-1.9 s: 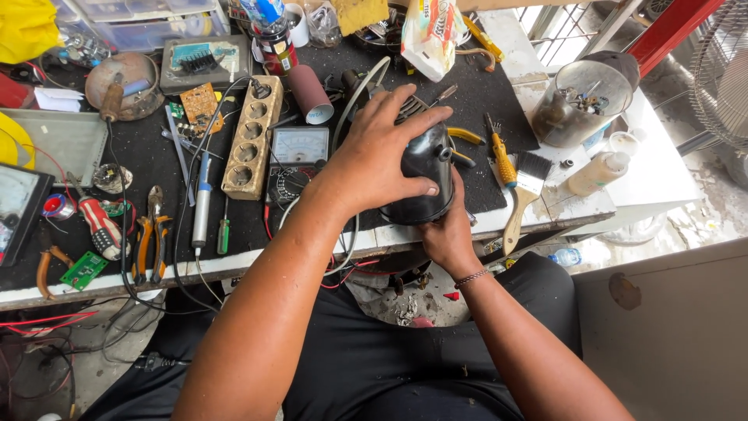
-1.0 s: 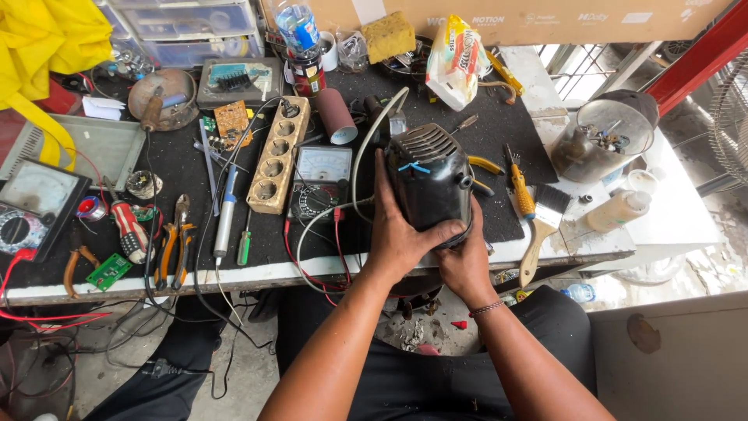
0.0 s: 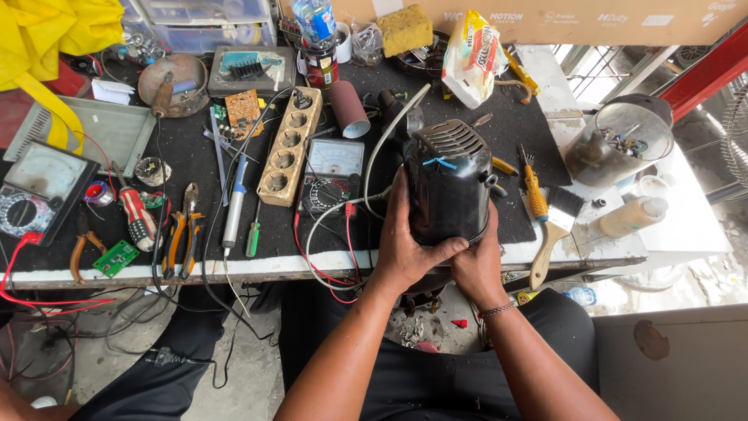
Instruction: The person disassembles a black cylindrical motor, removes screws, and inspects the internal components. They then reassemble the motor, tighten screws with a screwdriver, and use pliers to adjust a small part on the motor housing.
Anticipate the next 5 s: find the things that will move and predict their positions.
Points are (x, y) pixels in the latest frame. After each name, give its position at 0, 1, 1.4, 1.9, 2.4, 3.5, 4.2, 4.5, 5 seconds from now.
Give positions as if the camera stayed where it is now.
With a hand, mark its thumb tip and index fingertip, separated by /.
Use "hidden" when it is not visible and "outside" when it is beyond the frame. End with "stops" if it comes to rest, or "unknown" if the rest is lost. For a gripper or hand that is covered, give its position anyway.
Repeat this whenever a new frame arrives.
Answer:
black cylindrical fan motor: (448, 181) (448, 181) (448, 180) (448, 181) (448, 180) (451, 180) (475, 177) (518, 164) (514, 112)
left hand: (466, 246)/(401, 168) (466, 244)/(400, 166) (466, 244)/(399, 166) (467, 244)/(400, 166) (467, 243)/(400, 165) (466, 245)/(403, 165) (494, 256)/(417, 158) (524, 256)/(452, 154) (495, 190)/(425, 94)
right hand: (449, 234)/(484, 184) (450, 232)/(486, 185) (449, 233)/(486, 187) (451, 234)/(485, 186) (450, 235)/(486, 186) (443, 235)/(490, 188) (460, 235)/(501, 182) (520, 251)/(550, 178) (575, 174)/(567, 155)

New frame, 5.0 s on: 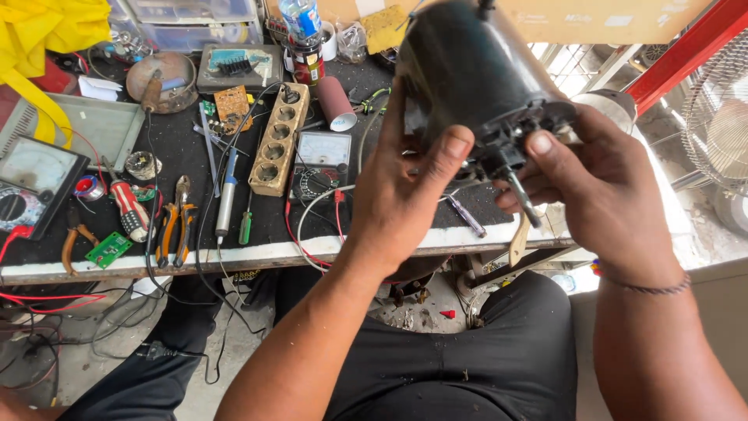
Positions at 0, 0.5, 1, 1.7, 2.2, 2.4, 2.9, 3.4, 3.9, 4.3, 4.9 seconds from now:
black cylindrical fan motor: (477, 84) (455, 85) (451, 65) (448, 55) (439, 49) (440, 51) (443, 62) stops
left hand: (457, 140)/(400, 73) (422, 88)/(394, 55) (408, 47)/(399, 45) (441, 164)/(424, 128) (436, 148)/(423, 127) (435, 146)/(422, 121) (437, 148)/(420, 120) stops
right hand: (532, 139)/(525, 125) (495, 115)/(499, 121) (479, 88)/(484, 14) (446, 70)/outside (429, 62)/outside (429, 69)/outside (429, 103)/(463, 12) (470, 60)/(478, 15) (532, 106)/(529, 91) (454, 149)/(440, 148) (485, 146)/(479, 168)

